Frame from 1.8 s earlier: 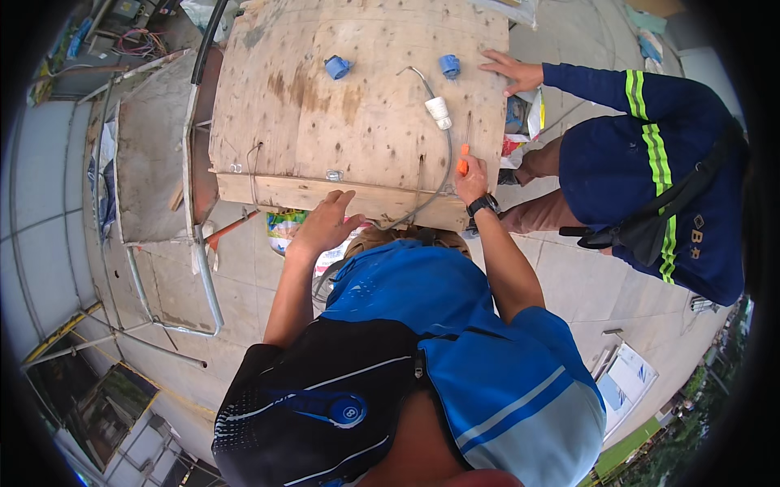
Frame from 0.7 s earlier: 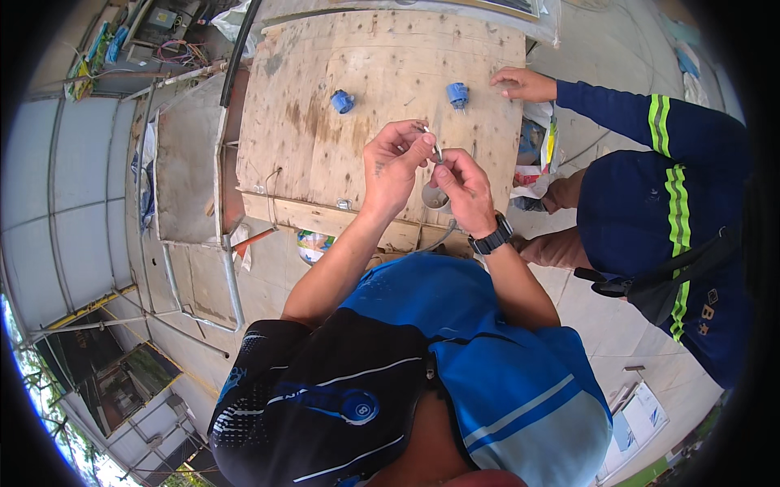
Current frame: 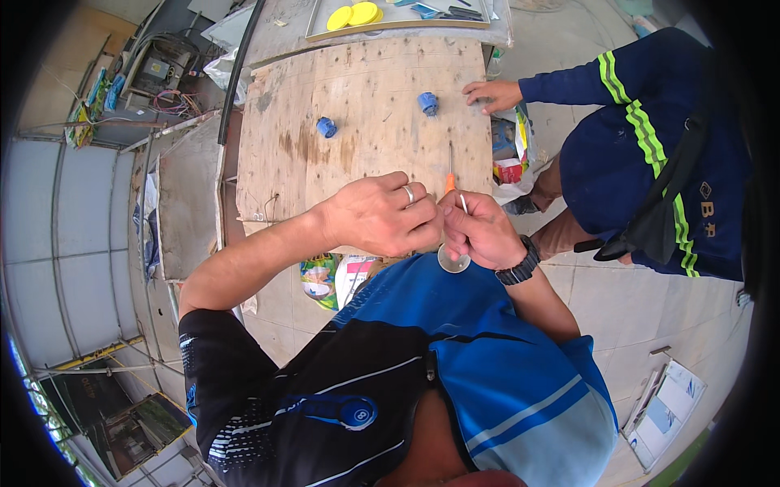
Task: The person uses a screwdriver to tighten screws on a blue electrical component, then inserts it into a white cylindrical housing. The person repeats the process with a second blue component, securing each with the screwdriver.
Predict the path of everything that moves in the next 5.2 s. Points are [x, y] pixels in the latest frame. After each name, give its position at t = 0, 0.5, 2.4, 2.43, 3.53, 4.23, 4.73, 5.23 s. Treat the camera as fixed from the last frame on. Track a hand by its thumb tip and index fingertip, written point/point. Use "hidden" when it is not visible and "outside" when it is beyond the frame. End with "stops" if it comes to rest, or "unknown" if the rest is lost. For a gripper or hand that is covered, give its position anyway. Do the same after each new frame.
grey cable with white cylindrical housing: [453, 254] [452, 228] [443, 249] [443, 248] [439, 240] [449, 210] [435, 234] [432, 232]
left hand: [414, 222]/[423, 217] [419, 210]/[405, 217] [426, 225]/[418, 224] [423, 227]/[415, 228] [377, 224]/[386, 214] [390, 197]/[410, 181] [386, 203]/[396, 192] [408, 203]/[398, 212]
right hand: [446, 207]/[441, 223] [437, 209]/[437, 204] [432, 226]/[429, 219] [431, 227]/[430, 219] [410, 227]/[412, 223] [421, 194]/[424, 191] [412, 200]/[411, 200] [413, 213]/[413, 207]

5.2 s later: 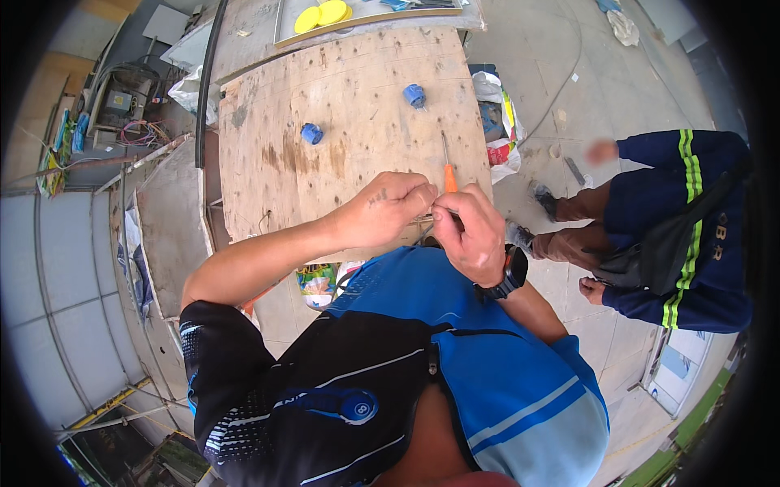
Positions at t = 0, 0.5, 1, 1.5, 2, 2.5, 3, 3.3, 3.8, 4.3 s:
grey cable with white cylindrical housing: [448, 225] [457, 230] [451, 220] [454, 212] [455, 209] [432, 214] [448, 204] [425, 209] [448, 192] [440, 183]
left hand: [432, 199]/[421, 210] [421, 210]/[435, 197] [431, 188]/[416, 209] [419, 200]/[418, 189] [416, 189]/[397, 184] [419, 204]/[409, 210] [406, 189]/[409, 180] [415, 203]/[410, 211] [410, 187]/[410, 181] [412, 168]/[415, 160]
right hand: [439, 208]/[440, 202] [439, 207]/[440, 208] [432, 204]/[435, 199] [433, 197]/[435, 195] [434, 195]/[438, 192] [429, 202]/[429, 200] [431, 191]/[432, 189] [427, 199]/[427, 195] [432, 179]/[433, 176] [425, 173]/[425, 161]

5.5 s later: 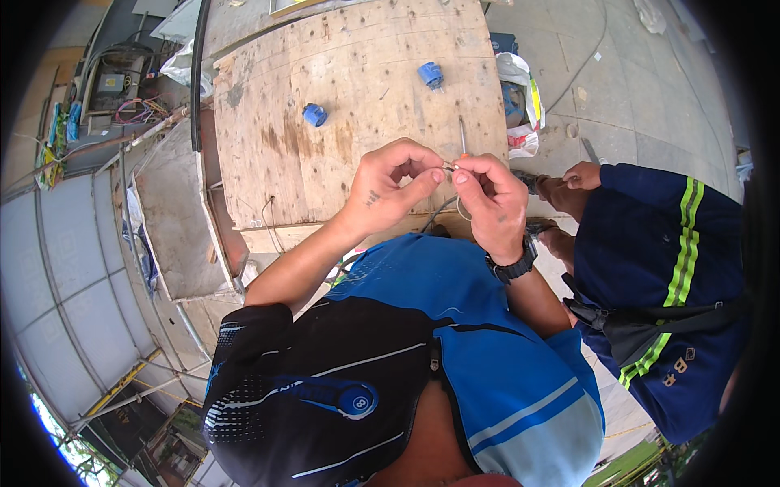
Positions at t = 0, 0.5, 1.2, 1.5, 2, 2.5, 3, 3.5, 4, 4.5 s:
blue plug insert with terminals: [430, 75] [430, 75] [430, 75] [431, 78] [424, 101] [413, 175] [408, 200] [410, 192] stops
grey cable with white cylindrical housing: [467, 205] [470, 203] [499, 180] [499, 170] [460, 194] [452, 236] [454, 231] [453, 225] [441, 231] [441, 231]
left hand: [438, 176]/[438, 164] [444, 170]/[445, 157] [428, 71]/[415, 74] [434, 73]/[426, 76] [396, 81]/[419, 89] [383, 135]/[408, 135] [393, 156]/[395, 153] [405, 155]/[398, 153] [399, 156]/[399, 128] [406, 169]/[397, 121]
right hand: [456, 175]/[455, 168] [464, 167]/[460, 160] [507, 153]/[506, 146] [505, 145]/[502, 137] [470, 164]/[472, 152] [442, 200]/[452, 192] [439, 205]/[452, 201] [437, 198]/[448, 193] [434, 195]/[445, 187] [435, 195]/[442, 182]

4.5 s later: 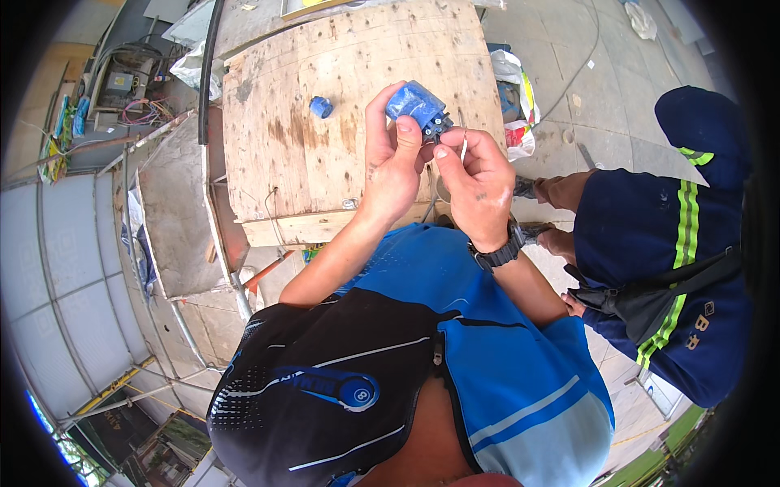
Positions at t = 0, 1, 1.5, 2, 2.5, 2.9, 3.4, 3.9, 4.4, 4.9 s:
orange-handled screwdriver: [467, 125] [467, 125] [467, 125] [467, 125] [467, 125] [467, 125] [467, 147] [550, 134] [513, 139] [506, 137]
blue plug insert with terminals: [419, 111] [427, 125] [428, 124] [423, 116] [420, 111] [427, 119] [382, 109] [394, 108] stops
grey cable with white cylindrical housing: [445, 186] [453, 185] [454, 177] [460, 169] [450, 171] [476, 161] [447, 146] stops
left hand: [411, 117]/[401, 84] [448, 153]/[410, 100] [450, 154]/[408, 97] [455, 146]/[407, 93] [449, 137]/[404, 90] [452, 142]/[410, 93] [410, 131]/[366, 87] [416, 129]/[377, 86] [415, 134]/[382, 87] [416, 133]/[384, 85]
right hand: [438, 150]/[444, 138] [454, 149]/[472, 145] [455, 146]/[466, 142] [456, 134]/[469, 131] [458, 132]/[466, 133] [532, 136]/[512, 135] [464, 173]/[476, 162] [610, 175]/[609, 145] [594, 183]/[592, 138] [587, 178]/[585, 132]

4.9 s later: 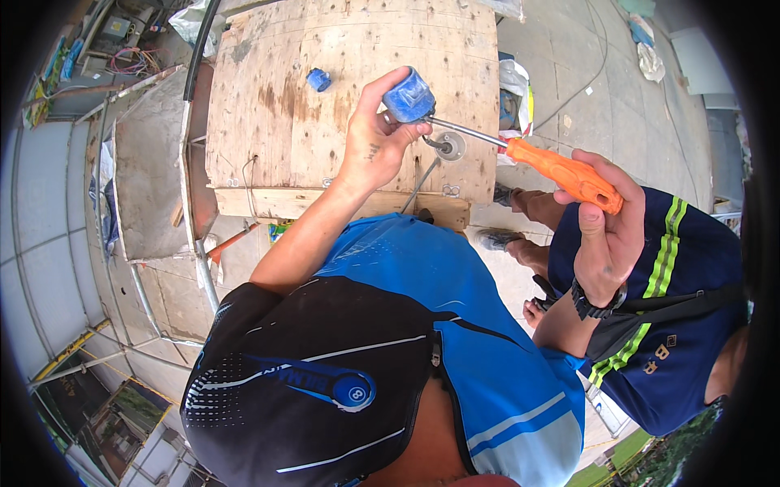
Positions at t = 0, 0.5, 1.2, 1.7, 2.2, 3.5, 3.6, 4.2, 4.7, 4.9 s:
orange-handled screwdriver: [522, 150] [507, 138] [501, 131] [502, 114] [498, 109] [498, 132] [499, 133] [486, 153] [490, 145] [492, 145]
grey cable with white cylindrical housing: [450, 146] [453, 144] [447, 140] [446, 138] [443, 135] [444, 140] [444, 140] [441, 133] stops
left hand: [422, 125]/[402, 70] [422, 123]/[409, 72] [417, 116]/[404, 67] [413, 114]/[402, 68] [409, 114]/[398, 68] [417, 122]/[405, 73] [416, 123]/[405, 73] [407, 120]/[409, 73] stops
right hand: [592, 204]/[597, 162] [550, 188]/[582, 134] [535, 171]/[571, 120] [546, 147]/[563, 102] [533, 149]/[562, 101] [538, 182]/[547, 149] [539, 183]/[548, 149] [510, 202]/[512, 166] [517, 177]/[519, 151] [515, 191]/[505, 163]

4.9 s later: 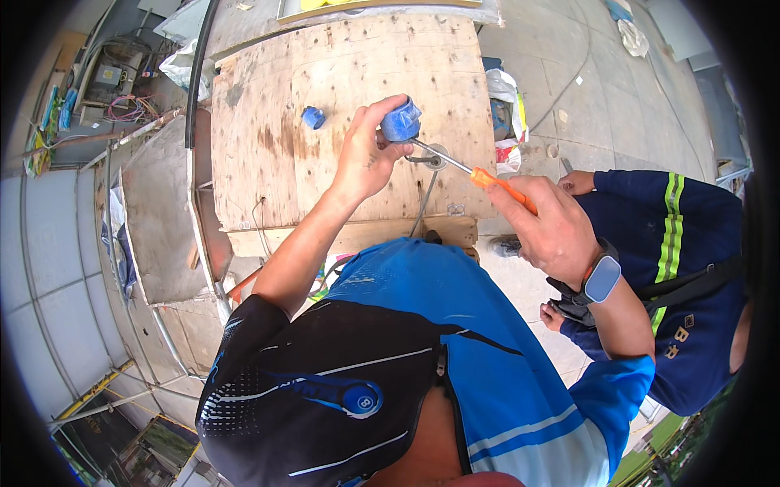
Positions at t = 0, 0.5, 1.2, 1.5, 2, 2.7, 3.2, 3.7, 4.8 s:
orange-handled screwdriver: [478, 175] [484, 186] [471, 185] [473, 177] [468, 186] [454, 188] [444, 189] [438, 190] [428, 185]
blue plug insert with terminals: [401, 121] [415, 131] [406, 128] [406, 127] [394, 134] [396, 129] [391, 129] [380, 134] [367, 120]
grey cable with white cylindrical housing: [435, 157] [440, 160] [436, 154] [433, 157] [435, 153] [447, 150] [442, 150] [436, 147] [421, 140]
left hand: [405, 148]/[402, 100] [414, 157]/[425, 113] [405, 153]/[412, 109] [406, 154]/[412, 108] [400, 157]/[397, 100] [373, 101]/[400, 108] [372, 104]/[394, 113] [358, 110]/[384, 117] [339, 100]/[372, 102]
right hand: [510, 209]/[496, 185] [506, 219]/[495, 187] [505, 192]/[495, 187] [514, 214]/[485, 187] [486, 208]/[493, 187] [471, 231]/[467, 197] [469, 228]/[450, 192] [462, 211]/[450, 196] [443, 216]/[434, 189]

